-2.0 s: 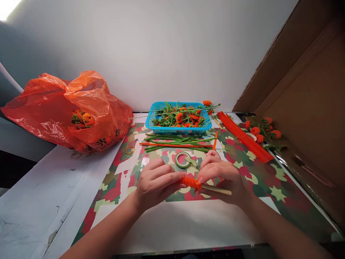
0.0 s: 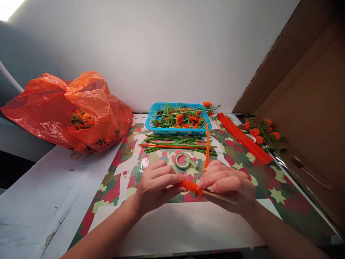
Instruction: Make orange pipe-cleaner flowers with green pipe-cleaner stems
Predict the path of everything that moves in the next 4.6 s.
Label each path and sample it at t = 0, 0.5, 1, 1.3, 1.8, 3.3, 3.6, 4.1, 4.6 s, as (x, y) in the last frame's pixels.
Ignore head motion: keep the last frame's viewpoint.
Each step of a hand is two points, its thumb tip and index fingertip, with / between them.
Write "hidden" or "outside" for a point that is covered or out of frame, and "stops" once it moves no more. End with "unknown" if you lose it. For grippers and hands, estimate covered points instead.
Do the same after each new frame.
orange pipe cleaner: (191, 187) (192, 186) (191, 179) (188, 173) (189, 177) (186, 169) (188, 182) (184, 167) (182, 158)
wooden stick: (206, 192) (206, 191) (204, 182) (201, 173) (200, 179) (192, 168) (195, 186) (189, 166) (185, 156)
left hand: (187, 190)/(185, 182) (186, 187)/(186, 181) (185, 181)/(183, 178) (184, 172)/(181, 176) (186, 177)/(180, 183) (184, 167)/(172, 175) (186, 180)/(171, 184) (182, 166)/(168, 174) (179, 158)/(171, 169)
right hand: (203, 197)/(211, 195) (204, 196)/(210, 193) (199, 188)/(202, 180) (199, 177)/(196, 173) (197, 179)/(195, 180) (191, 172)/(190, 173) (191, 180)/(195, 182) (193, 164)/(194, 169) (190, 165)/(187, 167)

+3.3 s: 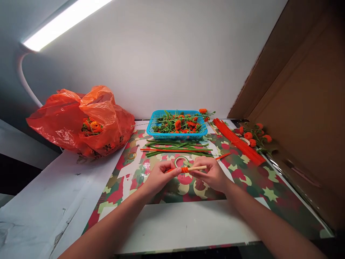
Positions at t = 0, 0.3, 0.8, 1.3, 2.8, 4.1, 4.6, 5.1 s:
orange pipe cleaner: (184, 170) (187, 183) (183, 168) (180, 160) (182, 165) (183, 167) (182, 163) (180, 162)
wooden stick: (189, 169) (193, 186) (187, 168) (183, 158) (186, 165) (186, 167) (186, 164) (185, 161)
left hand: (182, 168)/(172, 176) (184, 180)/(171, 184) (181, 168)/(168, 176) (178, 160)/(170, 171) (178, 160)/(164, 173) (178, 163)/(164, 173) (175, 161)/(163, 173) (173, 158)/(163, 171)
right hand: (189, 172)/(188, 174) (189, 181)/(193, 182) (190, 165)/(192, 170) (187, 167)/(185, 168) (189, 169)/(186, 169) (191, 163)/(192, 168) (189, 166)/(187, 170) (189, 166)/(183, 167)

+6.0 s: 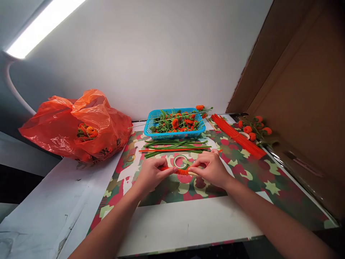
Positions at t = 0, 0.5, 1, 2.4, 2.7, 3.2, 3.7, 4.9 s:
orange pipe cleaner: (182, 172) (181, 166) (179, 160) (182, 173) (182, 167) (181, 162) (181, 162) (182, 167)
wooden stick: (186, 173) (184, 166) (182, 160) (186, 174) (185, 166) (183, 161) (184, 161) (187, 166)
left hand: (177, 167)/(162, 175) (175, 161)/(163, 173) (172, 157)/(162, 171) (176, 167)/(161, 175) (176, 162)/(162, 174) (175, 158)/(163, 172) (175, 158)/(164, 172) (179, 162)/(167, 175)
right hand: (187, 168)/(193, 173) (190, 164)/(192, 170) (189, 164)/(185, 166) (189, 168)/(195, 171) (193, 160)/(196, 168) (193, 163)/(191, 169) (192, 163)/(193, 169) (184, 169)/(185, 169)

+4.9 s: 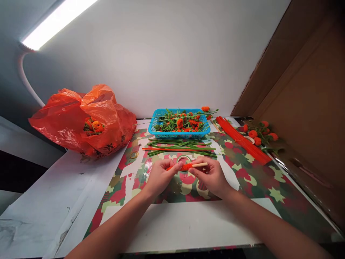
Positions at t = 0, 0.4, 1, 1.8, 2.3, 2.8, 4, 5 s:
orange pipe cleaner: (186, 167) (199, 181) (185, 163) (184, 166) (183, 159) (187, 173) (183, 161) (187, 174)
wooden stick: (191, 166) (206, 180) (191, 162) (187, 166) (186, 158) (190, 174) (186, 160) (189, 175)
left hand: (183, 162)/(171, 174) (192, 172)/(180, 181) (179, 159)/(170, 172) (180, 161)/(167, 172) (176, 155)/(168, 169) (181, 168)/(166, 175) (176, 158)/(166, 170) (181, 169)/(164, 173)
right hand: (189, 169)/(190, 170) (178, 186)/(183, 188) (193, 167)/(189, 164) (193, 166)/(193, 171) (194, 166)/(188, 164) (193, 171)/(196, 173) (194, 163)/(191, 166) (196, 171)/(196, 175)

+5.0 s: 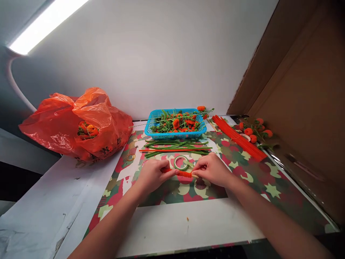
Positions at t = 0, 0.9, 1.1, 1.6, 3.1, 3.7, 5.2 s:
orange pipe cleaner: (184, 174) (180, 161) (181, 161) (185, 177) (182, 161) (186, 178) (183, 160)
wooden stick: (187, 175) (183, 161) (183, 161) (187, 178) (184, 161) (186, 178) (184, 159)
left hand: (178, 169)/(161, 174) (174, 158)/(163, 171) (174, 157)/(163, 170) (178, 171)/(163, 177) (172, 157)/(165, 170) (178, 173)/(162, 178) (173, 158)/(164, 172)
right hand: (193, 171)/(193, 175) (190, 166)/(188, 169) (191, 164)/(190, 166) (196, 180)/(197, 180) (193, 164)/(195, 167) (198, 181)/(198, 184) (195, 157)/(193, 157)

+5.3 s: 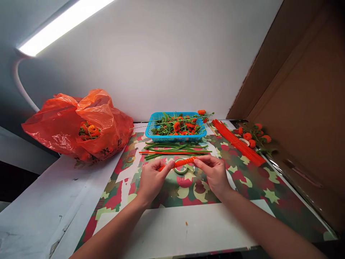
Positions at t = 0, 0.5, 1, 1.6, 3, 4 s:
orange pipe cleaner: (183, 163) (184, 166) (184, 167) (177, 175) (182, 167) (179, 178)
wooden stick: (184, 162) (184, 166) (184, 167) (188, 171) (195, 164) (193, 197)
right hand: (194, 160)/(195, 160) (195, 164)/(200, 162) (194, 163)/(193, 157) (180, 176)/(177, 173) (189, 167)/(187, 162) (187, 192)/(183, 193)

